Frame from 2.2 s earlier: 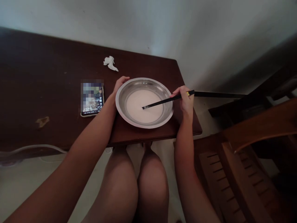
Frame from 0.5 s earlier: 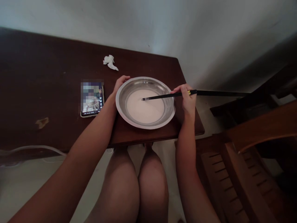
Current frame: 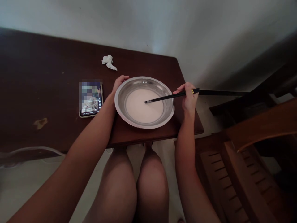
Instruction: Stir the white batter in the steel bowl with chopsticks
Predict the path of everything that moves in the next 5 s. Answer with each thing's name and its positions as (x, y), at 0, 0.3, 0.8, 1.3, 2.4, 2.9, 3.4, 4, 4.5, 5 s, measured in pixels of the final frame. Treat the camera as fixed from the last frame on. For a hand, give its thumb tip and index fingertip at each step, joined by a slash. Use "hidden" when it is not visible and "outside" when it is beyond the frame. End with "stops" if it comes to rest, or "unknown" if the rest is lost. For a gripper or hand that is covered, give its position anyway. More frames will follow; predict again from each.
pair of black chopsticks: (172, 96) (172, 95) (170, 99) (169, 94) (169, 95) (172, 97) (167, 97) (173, 96) (167, 99) (168, 94)
right hand: (189, 81)/(177, 91) (185, 82)/(176, 91) (184, 82)/(176, 92) (183, 82)/(175, 94) (184, 82)/(175, 93) (187, 81)/(176, 91) (181, 83)/(174, 94) (187, 81)/(177, 92) (179, 84)/(173, 94) (181, 83)/(174, 93)

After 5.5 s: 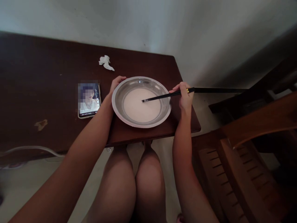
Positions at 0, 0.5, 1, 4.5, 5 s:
pair of black chopsticks: (168, 95) (162, 97) (166, 93) (167, 95) (162, 97)
right hand: (181, 80)/(172, 92) (175, 83)/(169, 93) (179, 82)/(171, 91) (180, 81)/(171, 92) (172, 85)/(167, 93)

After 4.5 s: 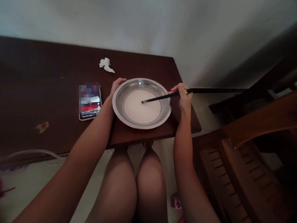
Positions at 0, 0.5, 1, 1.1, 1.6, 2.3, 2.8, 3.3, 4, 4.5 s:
right hand: (180, 81)/(171, 93) (172, 86)/(167, 94) (179, 82)/(171, 93) (174, 84)/(169, 95) (178, 82)/(171, 92) (177, 83)/(170, 93) (177, 83)/(170, 93) (171, 86)/(166, 95) (172, 86)/(167, 95) (177, 83)/(170, 92)

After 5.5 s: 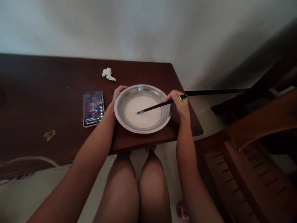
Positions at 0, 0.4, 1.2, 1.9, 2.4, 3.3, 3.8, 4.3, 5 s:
pair of black chopsticks: (163, 104) (162, 104) (162, 102) (162, 104) (165, 100) (166, 103) (162, 103) (166, 100) (166, 99)
right hand: (171, 92)/(167, 102) (171, 91)/(167, 100) (170, 91)/(166, 100) (170, 92)/(165, 101) (173, 89)/(168, 98) (176, 88)/(169, 98) (171, 90)/(166, 99) (176, 88)/(170, 97) (175, 88)/(169, 96)

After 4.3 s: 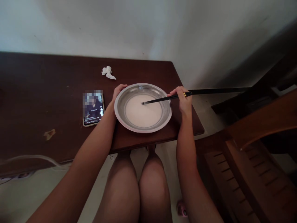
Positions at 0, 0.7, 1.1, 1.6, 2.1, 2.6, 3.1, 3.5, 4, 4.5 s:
pair of black chopsticks: (167, 98) (166, 98) (167, 98) (164, 102) (164, 100) (167, 101) (162, 103) (162, 103) (167, 100) (164, 103)
right hand: (177, 86)/(171, 96) (176, 86)/(170, 95) (177, 86)/(170, 95) (173, 89)/(168, 98) (173, 88)/(167, 97) (177, 87)/(170, 97) (172, 89)/(168, 99) (173, 89)/(168, 99) (177, 86)/(171, 96) (173, 89)/(168, 98)

